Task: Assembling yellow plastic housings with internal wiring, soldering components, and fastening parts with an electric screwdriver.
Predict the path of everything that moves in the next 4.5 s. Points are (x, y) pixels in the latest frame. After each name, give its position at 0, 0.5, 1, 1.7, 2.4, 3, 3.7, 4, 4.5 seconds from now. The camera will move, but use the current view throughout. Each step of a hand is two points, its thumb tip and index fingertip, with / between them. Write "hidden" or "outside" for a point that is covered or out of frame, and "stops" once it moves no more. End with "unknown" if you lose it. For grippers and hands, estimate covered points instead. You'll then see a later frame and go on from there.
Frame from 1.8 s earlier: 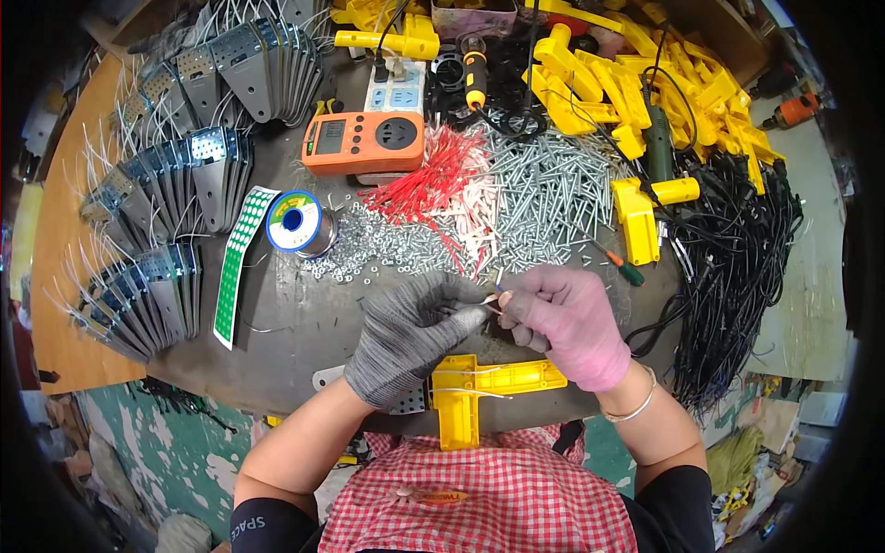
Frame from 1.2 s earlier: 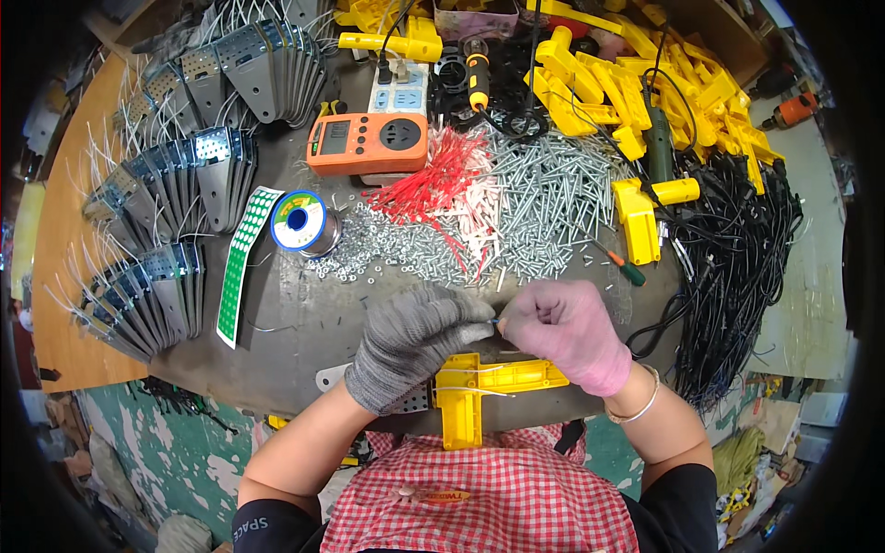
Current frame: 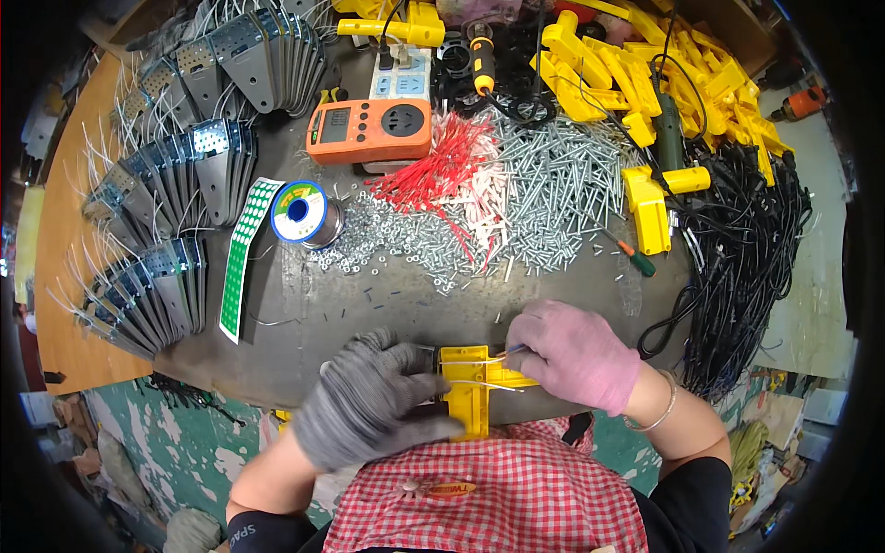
yellow housing half with metal heating plate: (465, 375) (467, 375) (465, 370) (465, 376) (468, 373) (478, 388) (472, 392) stops
black power cord: (661, 332) (651, 324) (648, 321) (647, 328) (655, 327) (642, 337) stops
left hand: (443, 420)/(446, 387) (470, 397)/(463, 362) (451, 242)/(453, 223) (446, 348)/(447, 318) (469, 346)/(473, 335) (474, 354)/(474, 343) (474, 358)/(470, 344) (471, 352)/(467, 340) (476, 357)/(467, 347)
right hand: (512, 357)/(521, 343) (518, 261)/(516, 259) (515, 277)/(513, 264) (507, 353)/(508, 333) (503, 333)/(501, 328) (503, 348)/(496, 331) (513, 331)/(505, 323) (499, 337)/(497, 331) (501, 354)/(491, 334)

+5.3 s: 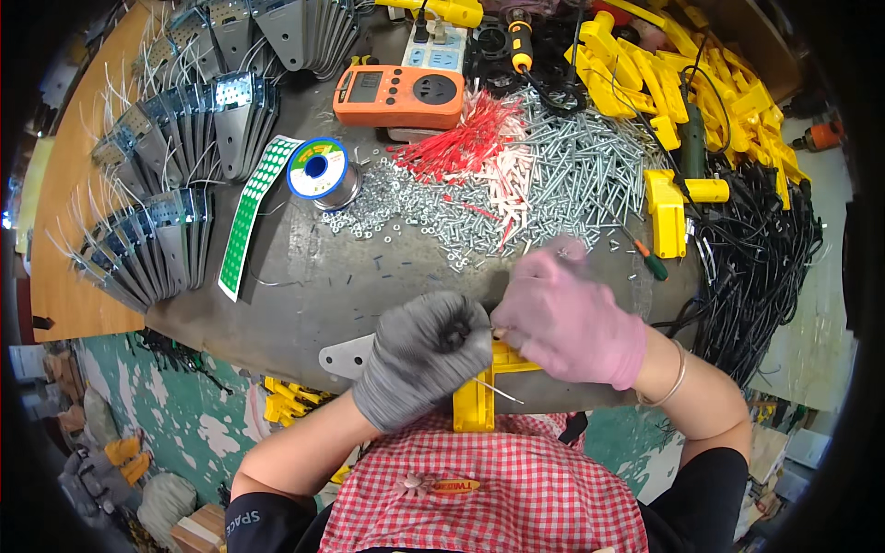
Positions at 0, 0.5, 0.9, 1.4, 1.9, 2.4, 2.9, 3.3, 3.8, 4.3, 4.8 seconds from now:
yellow housing half with metal heating plate: (477, 382) (478, 381) (475, 360) (479, 362) (476, 358) (486, 355) (484, 352) (482, 349) (484, 356) (483, 355) (463, 366)
black power cord: (664, 328) (664, 322) (688, 310) (675, 326) (673, 325) (657, 337) (656, 339) (656, 338) (657, 339) (654, 342) (597, 353)
left hand: (485, 337)/(477, 328) (487, 337)/(474, 330) (415, 321)/(420, 284) (453, 411)/(476, 392) (465, 396)/(484, 382) (486, 396)/(501, 380) (490, 388)/(494, 372) (497, 389)/(502, 370) (494, 404)/(497, 384) (491, 401)/(496, 378) (426, 391)/(424, 334)
right hand: (510, 344)/(515, 334) (520, 338)/(518, 332) (517, 297)/(516, 290) (510, 313)/(510, 301) (564, 379)/(551, 369) (540, 384)/(542, 371) (547, 392)/(544, 387) (547, 400)/(544, 391) (539, 405)/(547, 396) (528, 397)/(534, 391) (566, 354)/(567, 345)

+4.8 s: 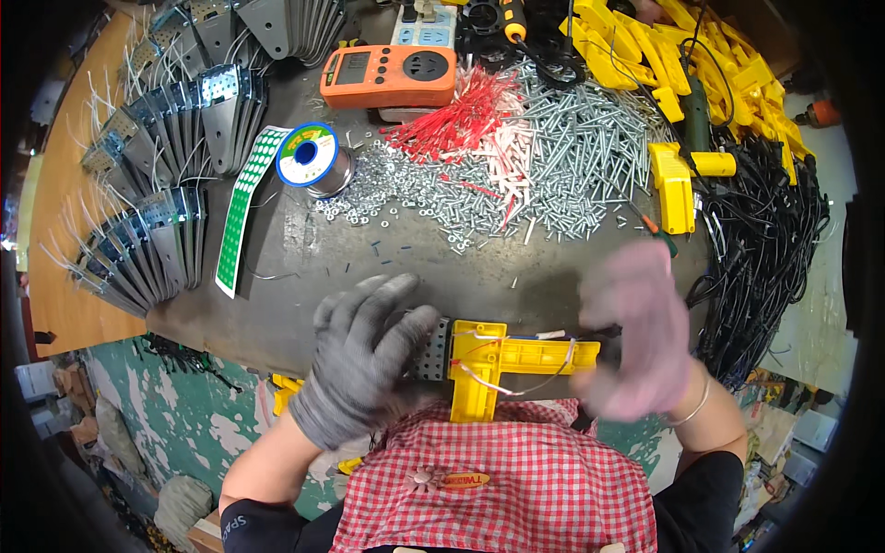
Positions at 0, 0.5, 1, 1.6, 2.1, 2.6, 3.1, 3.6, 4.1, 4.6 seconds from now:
yellow housing half with metal heating plate: (477, 355) (477, 355) (468, 354) (480, 357) (471, 355) (449, 348) stops
black and yellow soldering iron: (513, 17) (511, 6) (642, 102) (545, 173) (526, 176) (539, 220) (532, 231) (580, 202) (638, 106) (515, 10)
strand of solder wire: (271, 276) (276, 276) (339, 275) (357, 273) (352, 281) (362, 295) (356, 302) (353, 289) hidden hidden
left hand: (436, 381)/(431, 321) (339, 331)/(330, 300) (445, 359)/(455, 334) (461, 343)/(472, 324) (452, 353)/(464, 339) (461, 387)/(475, 376) (470, 387)/(479, 370) (456, 392)/(467, 373) (432, 404)/(436, 320) (451, 373)/(450, 322)
right hand: (583, 338)/(584, 328) (500, 10)/outside (632, 97)/(628, 70) (525, 141)/(524, 160) (520, 145)/(516, 169) (525, 202)/(523, 212) (514, 211)/(516, 225) (574, 182)/(560, 177) (630, 127)/(639, 91) (544, 114)/(546, 85)

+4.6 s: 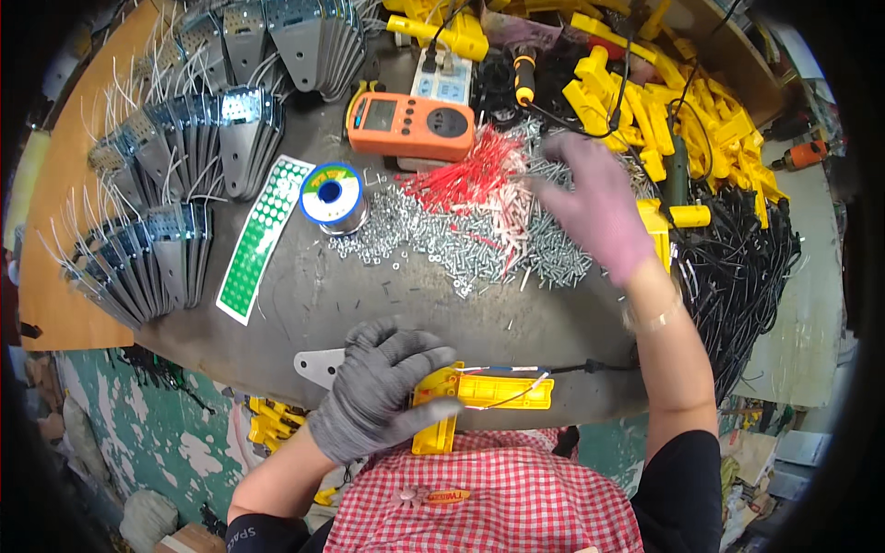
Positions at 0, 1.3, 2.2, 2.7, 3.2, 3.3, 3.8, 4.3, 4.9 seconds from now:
yellow housing half with metal heating plate: (440, 388) (448, 380) (444, 387) (439, 384) (439, 373) (440, 381) (448, 377) stops
black power cord: (615, 368) (638, 354) (637, 350) (642, 344) stops
green and orange screwdriver: (625, 284) (625, 284) (625, 284) (625, 284) (625, 284) (625, 284) (552, 404) (487, 388) (556, 322)
left hand: (448, 407)/(449, 361) (465, 413)/(474, 395) (441, 414)/(451, 394) (436, 438)/(457, 411) (441, 435)/(460, 416) (435, 428)/(455, 409) (451, 427)/(463, 402) (455, 426)/(461, 399) (520, 429)/(549, 343)
right hand: (542, 177)/(547, 152) (520, 394)/(513, 386) (505, 416)/(499, 406) (470, 396)/(467, 385) (486, 401)/(473, 387) (558, 344)/(543, 331) (583, 433)/(581, 400) (527, 432)/(528, 419) (456, 431)/(448, 421)

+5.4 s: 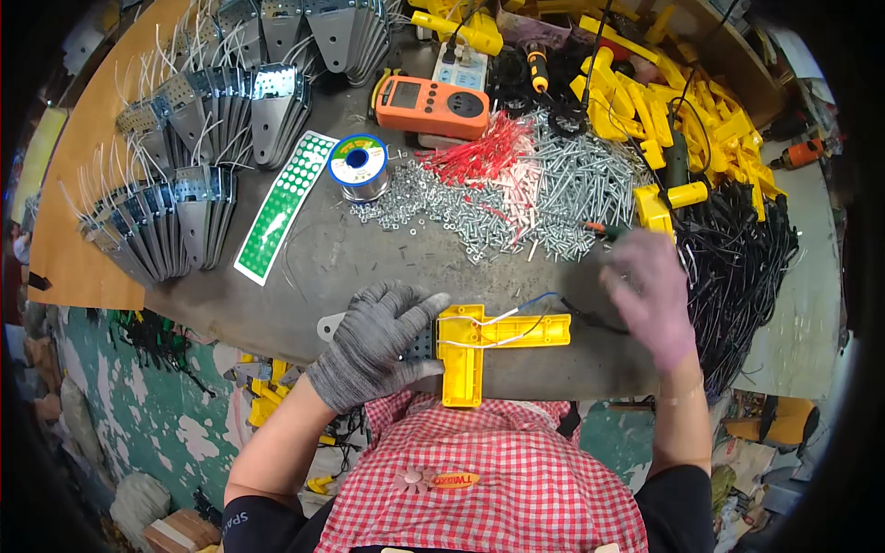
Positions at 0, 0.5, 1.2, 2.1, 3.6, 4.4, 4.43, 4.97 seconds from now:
yellow housing half with metal heating plate: (462, 335) (502, 333) (499, 326) (459, 326) (457, 328) (441, 329) (440, 327) (420, 316)
black power cord: (597, 321) (662, 309) (634, 311) (622, 304) hidden (629, 298) stops
yellow housing cover: (657, 207) (657, 207) (657, 207) (657, 207) (632, 304) (472, 336) (471, 336) (518, 323)
left hand: (435, 380)/(444, 296) (513, 351)/(517, 322) (480, 359)/(486, 346) (453, 390)/(466, 359) (453, 394)/(460, 368) (460, 358)/(452, 302) (459, 359)/(453, 302) (526, 346)/(520, 285)
right hand: (611, 279)/(610, 256) (580, 339)/(582, 324) (534, 354)/(534, 347) (488, 332)/(491, 322) (573, 315)/(576, 281) (509, 328)/(512, 314) (507, 326)/(512, 316) (519, 293)/(532, 298)

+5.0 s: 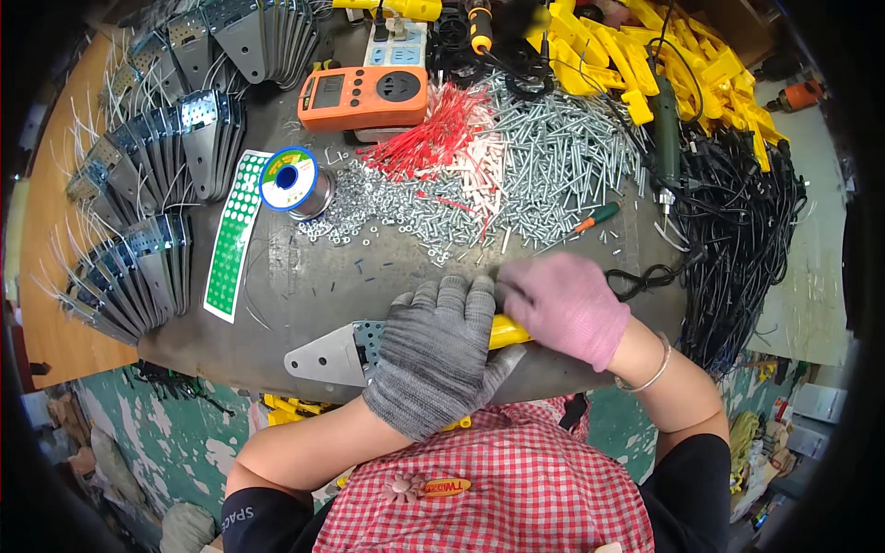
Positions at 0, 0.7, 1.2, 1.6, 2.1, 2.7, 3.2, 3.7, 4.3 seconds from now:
yellow housing half with metal heating plate: (380, 346) (403, 355) stops
yellow housing cover: (498, 332) (447, 357) stops
left hand: (514, 349)/(498, 283) (437, 273)/(430, 262) (395, 310)/(392, 292) (419, 461)/(441, 437) (419, 447)/(439, 433) (481, 258)/(471, 256) (529, 324)/(522, 305) (514, 343)/(528, 310) (489, 236)/(483, 229)
right hand: (499, 289)/(517, 290) (492, 265)/(498, 255) (446, 313)/(443, 309) (472, 438)/(482, 430) (474, 427)/(478, 416) (527, 290)/(532, 277) (542, 348)/(548, 338) (543, 356)/(542, 347) (580, 197)/(580, 195)

